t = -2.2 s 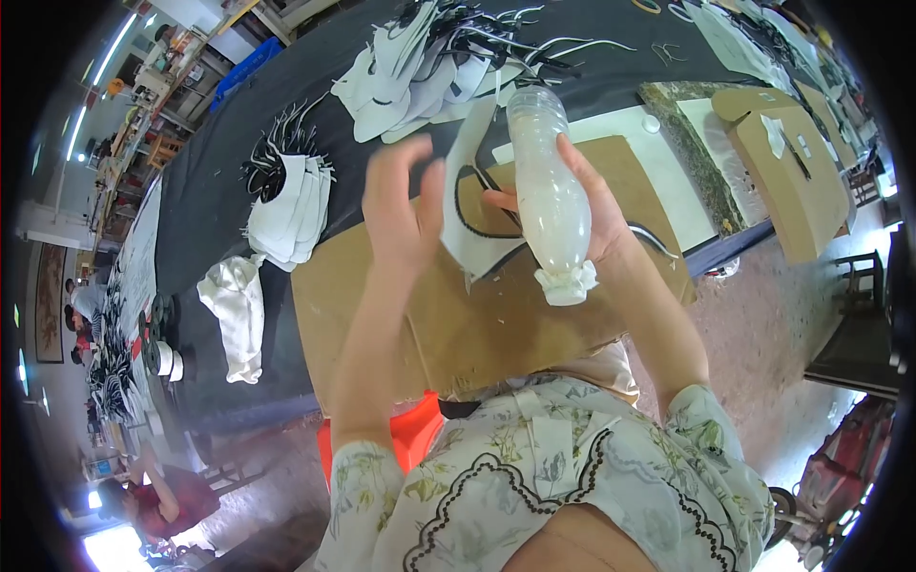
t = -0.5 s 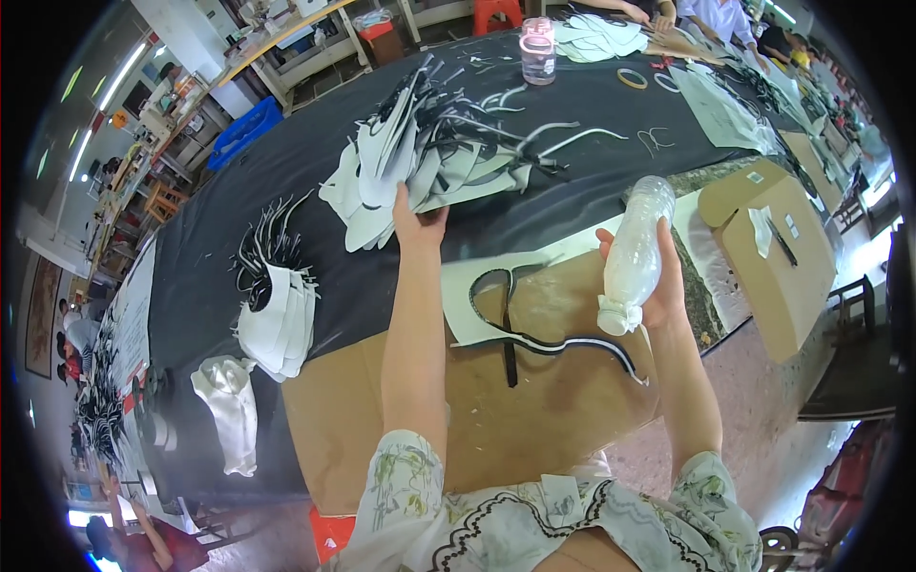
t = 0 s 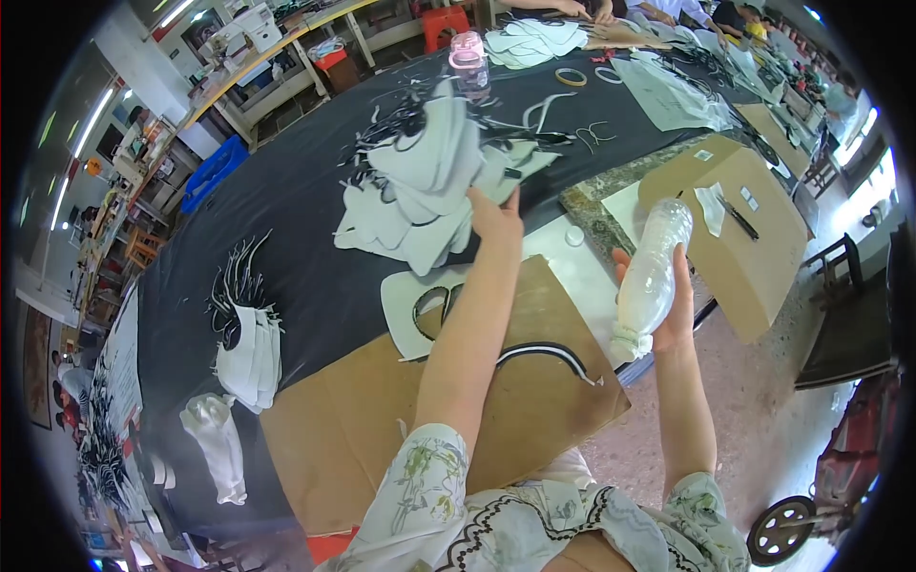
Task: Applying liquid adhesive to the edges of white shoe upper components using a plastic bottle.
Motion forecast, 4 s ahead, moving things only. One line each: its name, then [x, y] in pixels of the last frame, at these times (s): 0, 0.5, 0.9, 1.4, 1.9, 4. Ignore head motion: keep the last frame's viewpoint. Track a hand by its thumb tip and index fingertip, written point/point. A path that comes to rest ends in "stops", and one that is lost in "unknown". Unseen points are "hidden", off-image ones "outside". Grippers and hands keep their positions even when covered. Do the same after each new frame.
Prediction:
clear plastic glue bottle: [651, 279] [661, 295] [578, 315] [537, 376] [513, 366] [512, 349]
white shoe upper with black straps: [401, 307] [401, 307] [401, 307] [399, 302] [370, 302] [418, 321]
large pile of white shoe uppers: [429, 179] [447, 224] stops
left hand: [465, 185]/[478, 177] [547, 201]/[549, 201] [455, 368]/[440, 361] [392, 291]/[382, 281] [351, 312]/[361, 309] [435, 378]/[423, 359]
right hand: [686, 247]/[638, 240] [693, 271]/[653, 258] [605, 273]/[561, 277] [545, 340]/[516, 351] [540, 310]/[481, 320] [542, 293]/[476, 311]

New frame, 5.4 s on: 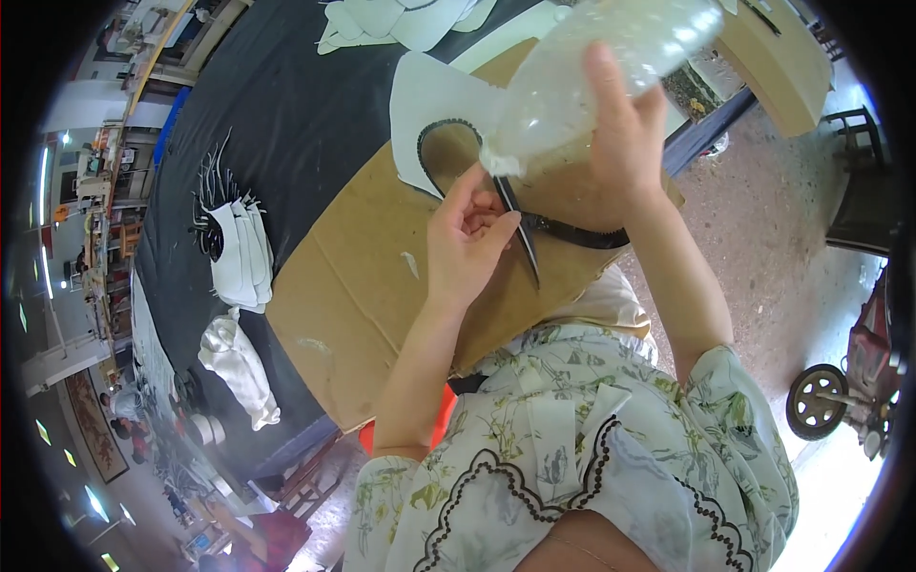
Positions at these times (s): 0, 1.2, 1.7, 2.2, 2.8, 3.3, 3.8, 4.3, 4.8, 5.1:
clear plastic glue bottle: [594, 74] [634, 80] [678, 110] [683, 127] [684, 132] [676, 140] [692, 122] [703, 127] [720, 124] [697, 141]
white shoe upper with black straps: [421, 107] [450, 94] [452, 94] [454, 76] [453, 90] [455, 85] [456, 81] [449, 85] [437, 93] [434, 94]
left hand: [513, 218]/[492, 166] [508, 199]/[506, 168] [499, 169]/[500, 144] [467, 144]/[461, 120] [469, 138]/[439, 125] [472, 136]/[433, 122] [474, 140]/[432, 123] [473, 138]/[430, 122] [419, 118]/[394, 91] [443, 122]/[402, 87]
right hand: [615, 52]/[605, 43] [644, 55]/[631, 44] [671, 106]/[667, 82] [710, 123]/[688, 100] [718, 132]/[692, 110] [691, 139]/[680, 113] [694, 122]/[685, 99] [678, 129]/[692, 101] [762, 114]/[724, 87] [740, 121]/[695, 104]

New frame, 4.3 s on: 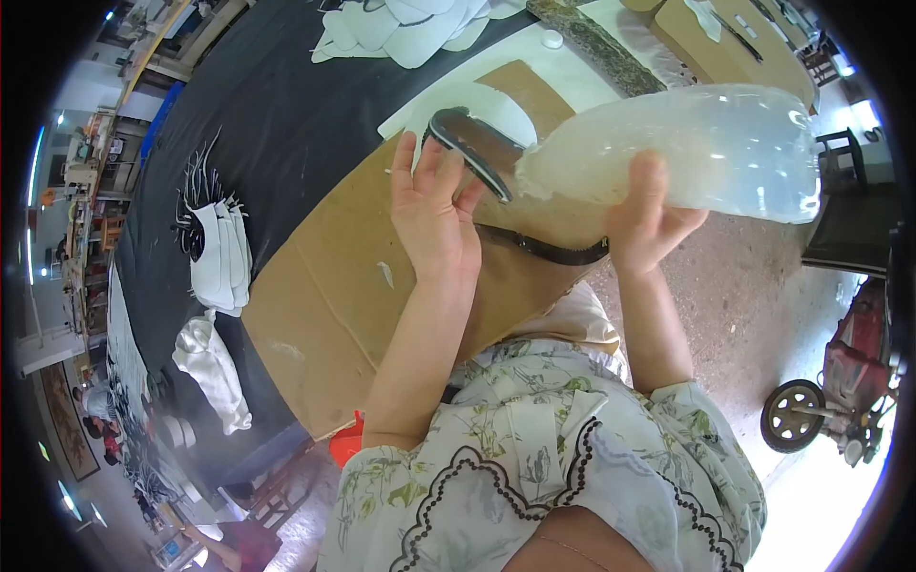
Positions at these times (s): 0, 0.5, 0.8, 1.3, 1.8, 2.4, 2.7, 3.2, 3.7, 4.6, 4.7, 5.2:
clear plastic glue bottle: [673, 152] [693, 149] [671, 165] [658, 145] [544, 165] [365, 206] [422, 136] [407, 196] [599, 88] [375, 216] [381, 205] [378, 267]
white shoe upper with black straps: [438, 103] [428, 110] [425, 110] [307, 283] [326, 291] [335, 282] [335, 284] [332, 289] [323, 291] [332, 283] [334, 283] [326, 265]
left hand: [456, 156]/[417, 138] [406, 133]/[384, 105] [428, 139]/[392, 101] [320, 289]/[300, 271] [402, 335]/[372, 313] [406, 335]/[368, 308] [402, 335]/[369, 309] [395, 333]/[369, 308] [390, 333]/[369, 309] [382, 329]/[370, 317] [391, 322]/[384, 308] [323, 303]/[313, 296]
right hand: [648, 153]/[665, 127] [734, 139]/[700, 114] [713, 147]/[671, 130] [702, 118]/[654, 104] [543, 125]/[525, 144] [349, 288]/[351, 230] [390, 202]/[404, 150] [394, 231]/[397, 175] [559, 122]/[590, 81] [363, 275]/[354, 231] [365, 268]/[359, 235] [364, 322]/[347, 281]

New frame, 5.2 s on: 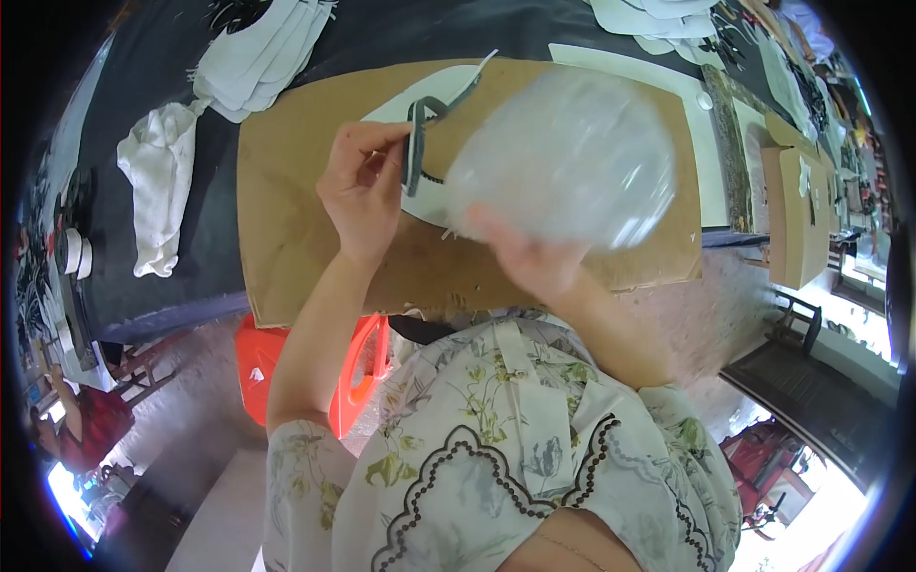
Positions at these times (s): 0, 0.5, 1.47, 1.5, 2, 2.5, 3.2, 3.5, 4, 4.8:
clear plastic glue bottle: [563, 160] [678, 108] [713, 203] [712, 202] [717, 204] [714, 198] [717, 191] [718, 188] [719, 197] [716, 187]
white shoe upper with black straps: [394, 122] [377, 135] hidden hidden [583, 3] stops
white shoe upper with black straps: hidden hidden hidden hidden hidden [261, 55] [439, 50] [483, 160] [551, 165] outside
right hand: [479, 203]/[510, 147] [638, 126]/[667, 103] [746, 215]/[718, 182] [745, 215]/[717, 182] [745, 214]/[719, 182] [747, 206]/[723, 177] unknown

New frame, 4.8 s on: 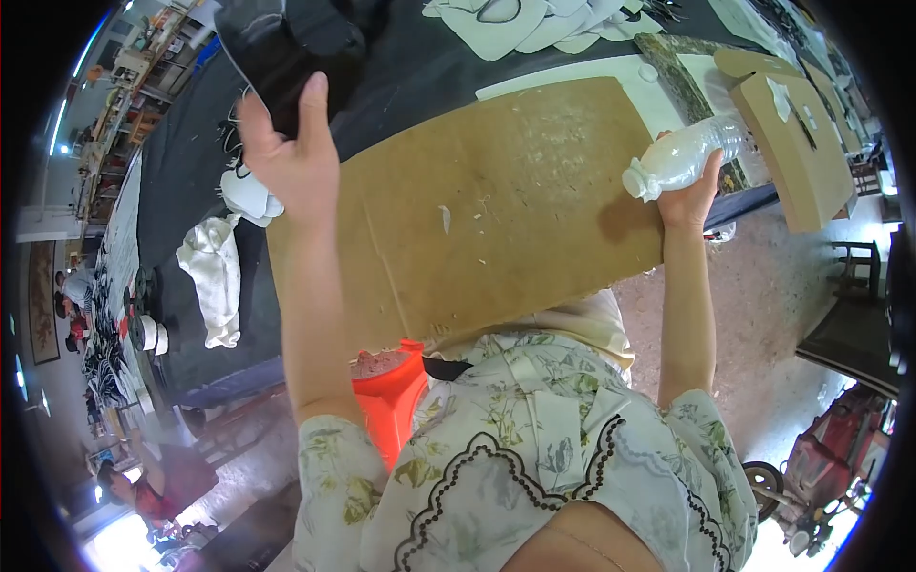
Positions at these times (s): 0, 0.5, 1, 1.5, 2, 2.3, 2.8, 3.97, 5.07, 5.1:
clear plastic glue bottle: [684, 156] [691, 155] [667, 109] [642, 119] [494, 87] [560, 97] [590, 124] [617, 96] [614, 112] [596, 130]
white shoe upper with black straps: [286, 57] [411, 251] [408, 252] [396, 240] [410, 236] [403, 256] [402, 249] [428, 252] [392, 237] [386, 235]
left hand: [326, 82]/[311, 74] [396, 274]/[411, 243] [452, 209]/[447, 173] [483, 254]/[479, 234] [426, 253]/[424, 225] [420, 193]/[415, 163] [421, 183]/[428, 173] [414, 165]/[430, 150] [407, 155]/[418, 143] [407, 149]/[418, 138]
right hand: [723, 154]/[683, 130] [727, 149]/[687, 125] [716, 94]/[666, 73] [685, 100]/[640, 82] [459, 111]/[491, 82] [576, 81]/[575, 72] [626, 100]/[593, 94] [646, 77]/[629, 56] [659, 58]/[597, 49] [638, 72]/[573, 71]

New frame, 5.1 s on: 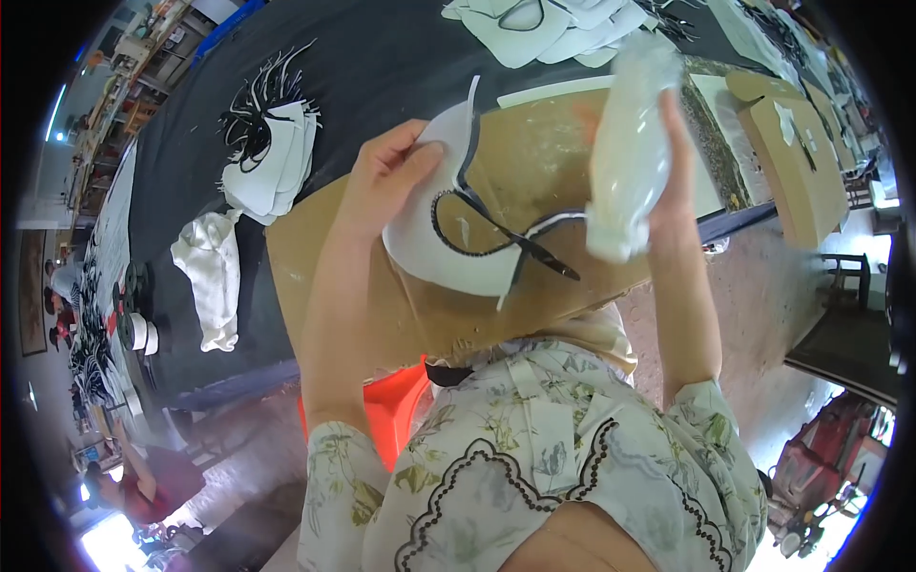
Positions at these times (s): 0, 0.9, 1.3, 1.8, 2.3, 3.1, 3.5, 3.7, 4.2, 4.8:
clear plastic glue bottle: [631, 149] [535, 188] [597, 90] [588, 88] [628, 121] [577, 210] [611, 181] [663, 125] [678, 169] [656, 194]
white shoe upper with black straps: [415, 237] [424, 158] [433, 164] [424, 168] [444, 147] [454, 138] [457, 136] [463, 132] [444, 132] [455, 162]
left hand: [442, 150]/[453, 140] [484, 203]/[476, 200] [494, 211]/[490, 182] [487, 212]/[483, 173] [477, 190]/[468, 157] [482, 176]/[464, 148] [501, 184]/[468, 146] [504, 178]/[471, 139] [486, 168]/[455, 142] [457, 157]/[433, 109]
right hand: [676, 97]/[612, 89] [560, 130]/[495, 152] [623, 75]/[605, 65] [592, 75]/[591, 66] [618, 120]/[617, 96] [604, 153]/[537, 175] [645, 131]/[581, 135] [674, 129]/[670, 106] [672, 178]/[670, 153] [674, 165]/[643, 172]

